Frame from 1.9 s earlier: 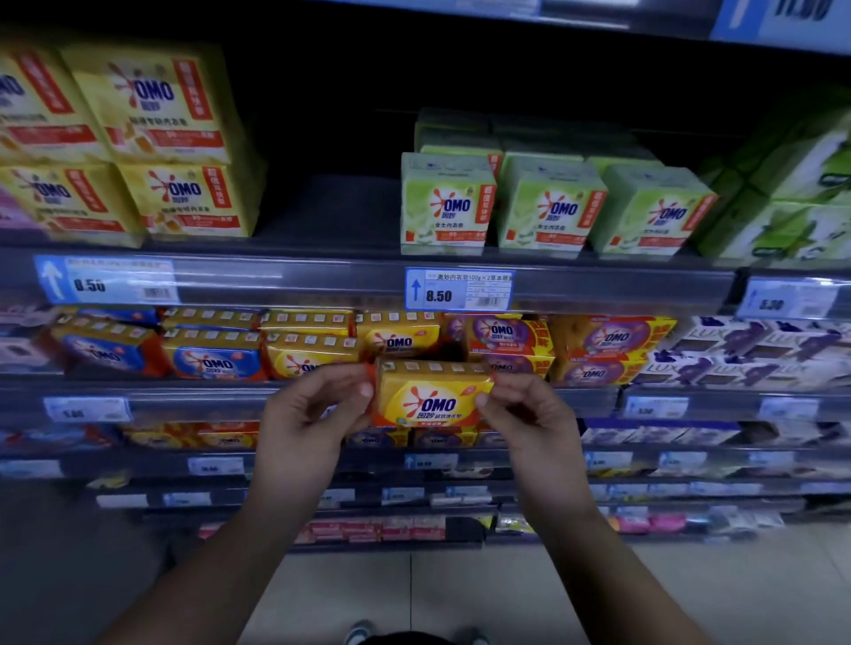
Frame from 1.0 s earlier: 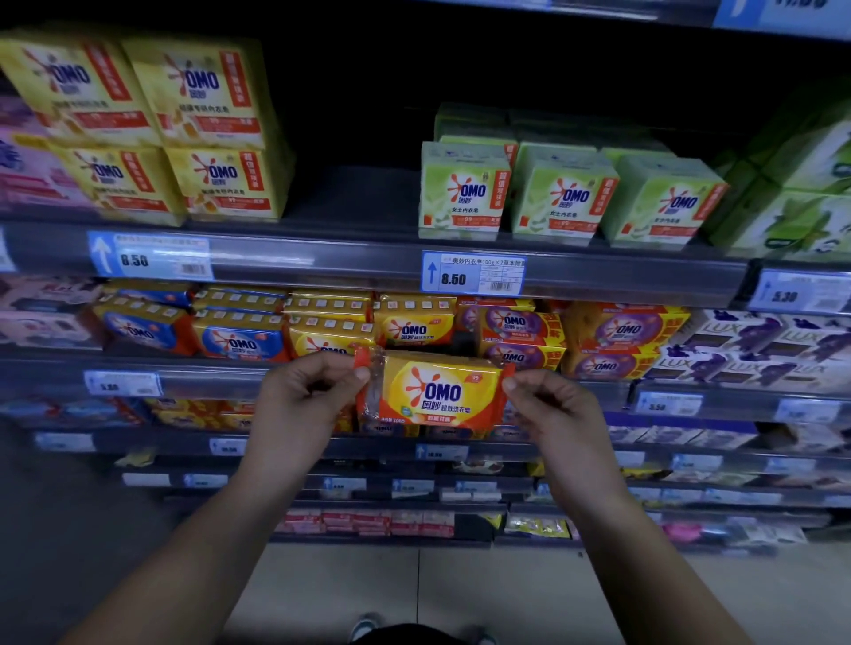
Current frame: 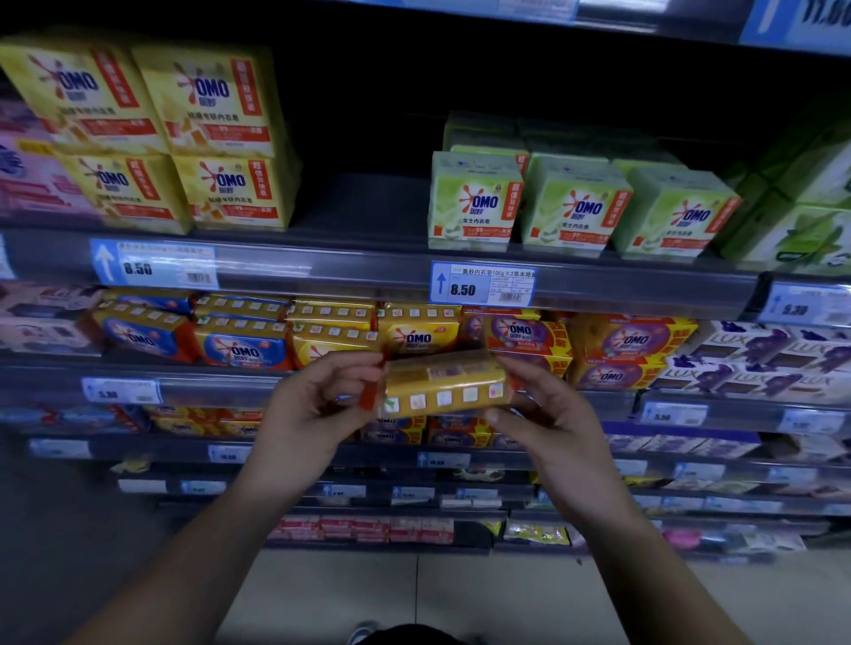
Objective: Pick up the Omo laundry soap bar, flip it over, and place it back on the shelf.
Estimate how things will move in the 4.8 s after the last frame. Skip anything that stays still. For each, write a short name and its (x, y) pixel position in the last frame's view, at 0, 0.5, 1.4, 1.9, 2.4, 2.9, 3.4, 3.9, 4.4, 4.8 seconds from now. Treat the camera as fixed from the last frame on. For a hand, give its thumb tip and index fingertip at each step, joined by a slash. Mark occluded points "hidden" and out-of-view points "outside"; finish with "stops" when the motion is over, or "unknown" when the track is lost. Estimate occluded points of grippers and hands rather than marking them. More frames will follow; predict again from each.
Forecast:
yellow Omo soap bar: (443, 383) (435, 403) (437, 356) (440, 344) (431, 346) stops
yellow Omo soap bar: (334, 343) (334, 343) (334, 343) (334, 343) (334, 343) (333, 344) (320, 345) (336, 342) (335, 376) (347, 378)
left hand: (376, 412)/(383, 362) (372, 380)/(384, 393) (407, 395)/(400, 351) (415, 410)/(415, 376) (400, 413)/(397, 372) (320, 394)/(300, 344) (297, 389)/(286, 345) (299, 374)/(299, 337) (282, 368)/(284, 357) (283, 372)/(285, 366)
right hand: (487, 415)/(494, 361) (490, 408)/(488, 410) (471, 408)/(483, 358) (472, 408)/(480, 357) (461, 414)/(465, 381) (367, 395)/(385, 346) (373, 377)/(377, 334) (388, 378)/(392, 352) (402, 380)/(399, 378) (426, 368)/(415, 381)

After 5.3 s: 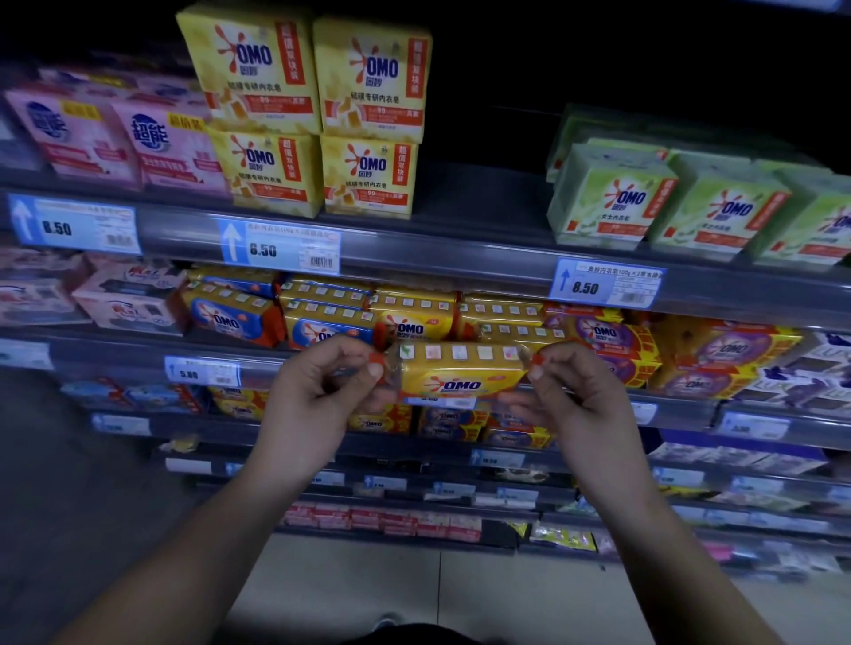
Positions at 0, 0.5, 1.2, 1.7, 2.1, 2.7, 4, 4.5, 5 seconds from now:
yellow Omo soap bar: (459, 370) (450, 369) (456, 403) (452, 380) (433, 341) (426, 343) stops
blue Omo soap bar: (330, 324) (330, 324) (330, 324) (330, 324) (330, 324) (330, 324) (293, 340) (266, 340) (282, 352)
left hand: (373, 369)/(379, 368) (377, 383)/(380, 358) (392, 379)/(402, 367) (398, 384)/(399, 355) (394, 377)/(383, 336) (388, 390)/(377, 337) (248, 342)/(242, 310) (196, 325)/(195, 330) (204, 340)/(198, 347)
right hand: (532, 372)/(533, 377) (516, 401)/(520, 384) (517, 394)/(504, 411) (492, 399)/(495, 384) (466, 389)/(478, 340) (465, 393)/(472, 355) (332, 370)/(338, 362) (340, 348)/(333, 332) (358, 357)/(347, 357)

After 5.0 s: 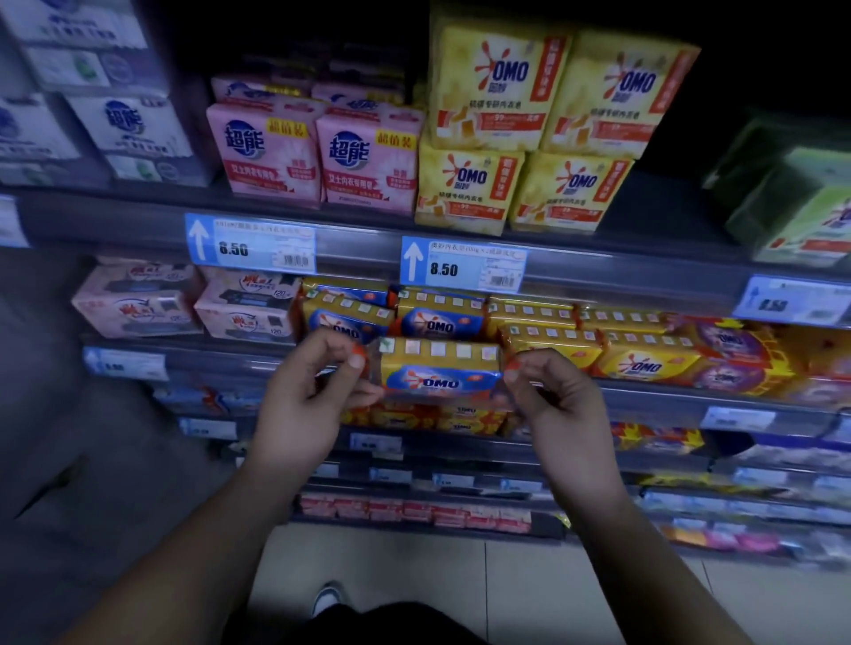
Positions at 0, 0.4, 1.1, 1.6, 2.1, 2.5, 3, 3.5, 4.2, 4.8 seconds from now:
blue Omo soap bar: (439, 370) (443, 377) (441, 387) (449, 389) (454, 357) (453, 341) stops
blue Omo soap bar: (346, 318) (346, 318) (346, 318) (346, 318) (346, 318) (346, 318) (346, 318) (348, 324) (359, 356) (404, 398)
left hand: (356, 357)/(360, 367) (376, 392)/(378, 360) (382, 364)/(384, 387) (384, 368)/(394, 366) (403, 357)/(406, 327) (416, 362)/(410, 325) (412, 371)/(407, 332) (327, 348)/(307, 295) (282, 345)/(295, 336) (322, 384)/(323, 379)
right hand: (510, 373)/(505, 375) (505, 396)/(503, 381) (510, 375)/(472, 383) (509, 368)/(479, 399) (478, 384)/(494, 365) (488, 385)/(499, 339) (482, 388)/(490, 351) (359, 386)/(385, 331) (415, 363)/(406, 353) (471, 394)/(467, 383)

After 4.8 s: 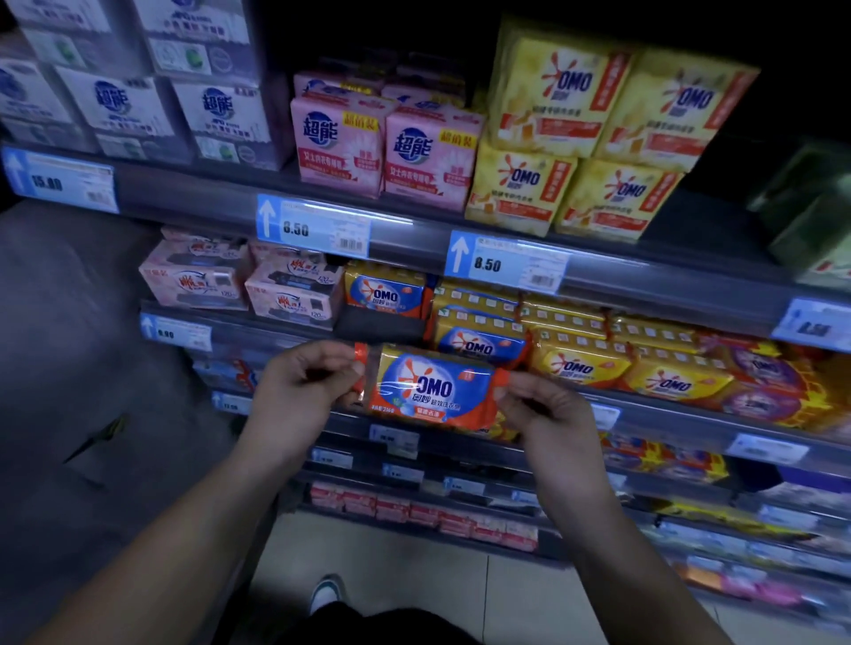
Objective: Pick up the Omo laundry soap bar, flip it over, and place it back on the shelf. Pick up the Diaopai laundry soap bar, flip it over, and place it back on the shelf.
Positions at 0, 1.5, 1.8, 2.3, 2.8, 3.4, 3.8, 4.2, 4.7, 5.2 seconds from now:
blue Omo soap bar: (432, 388) (417, 362) (384, 326) (382, 318) (380, 310) stops
pink Diaopai soap bar: (296, 290) (296, 290) (296, 290) (296, 290) (296, 290) (272, 280) (251, 317) (264, 335) (259, 345) (276, 327)
left hand: (357, 365)/(360, 360) (358, 357)/(368, 345) (336, 337)/(341, 316) (348, 353)/(349, 308) (287, 342)/(294, 312) (247, 317)/(239, 289) (191, 313)/(202, 297) (208, 343)/(205, 292) (224, 344)/(234, 285) (222, 336)/(238, 284)
right hand: (499, 390)/(496, 379) (454, 354)/(464, 340) (418, 360)/(432, 312) (406, 374)/(425, 324) (365, 371)/(366, 342) (285, 333)/(297, 289) (283, 328)/(299, 322) (279, 356)/(308, 328) (279, 386)/(313, 308) (295, 376)/(328, 309)

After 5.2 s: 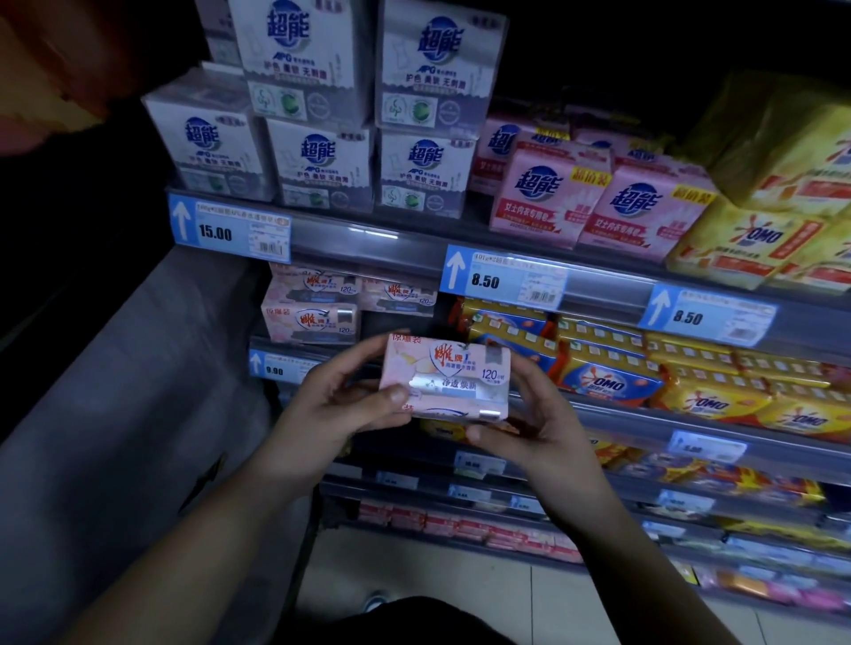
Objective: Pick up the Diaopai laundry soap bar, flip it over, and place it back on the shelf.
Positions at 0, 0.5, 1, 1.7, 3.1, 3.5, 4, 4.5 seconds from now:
pink Diaopai soap bar: (445, 379) (431, 379) (430, 374) (411, 338) (415, 315) stops
pink Diaopai soap bar: (311, 307) (311, 307) (311, 307) (311, 307) (313, 306) (325, 332) (422, 391) (463, 390)
left hand: (405, 394)/(404, 334) (388, 375)/(400, 353) (405, 406)/(382, 326) (387, 360)/(369, 312) (298, 329)/(286, 293) (280, 333)/(269, 334) (401, 421)/(363, 383) (428, 407)/(408, 319)
right hand: (469, 431)/(487, 357) (453, 429)/(485, 347) (476, 422)/(480, 352) (439, 376)/(445, 343) (331, 345)/(352, 284) (347, 364)/(348, 322) (476, 413)/(483, 400) (502, 439)/(528, 356)

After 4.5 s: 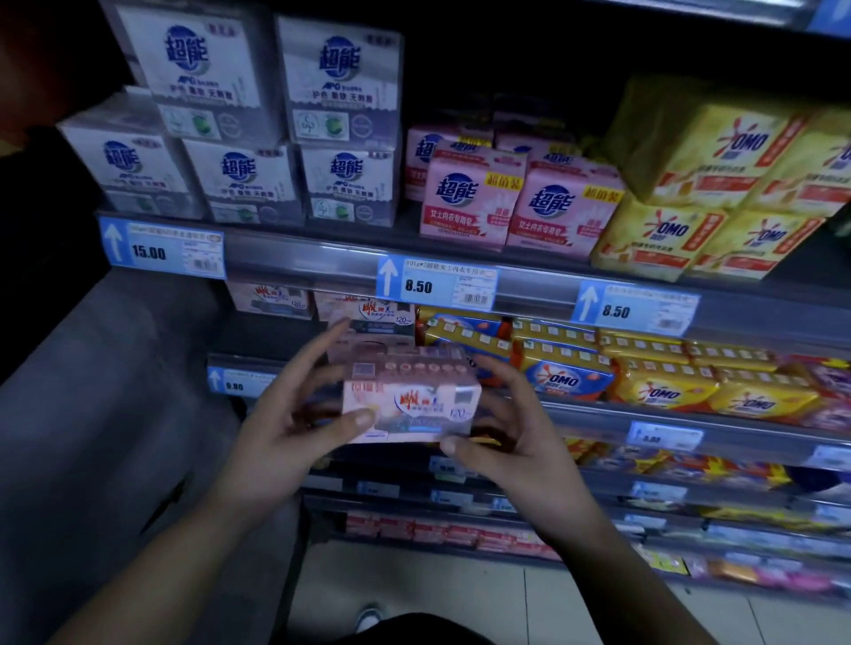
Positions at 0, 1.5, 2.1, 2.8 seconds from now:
pink Diaopai soap bar: (411, 395) (363, 380) (341, 372) (228, 319)
left hand: (371, 414)/(349, 327) (346, 380)/(360, 350) (315, 399)/(307, 345) (213, 347)/(209, 311)
right hand: (443, 441)/(470, 357) (414, 401)/(428, 352) (401, 398)/(397, 386) (260, 350)/(278, 312)

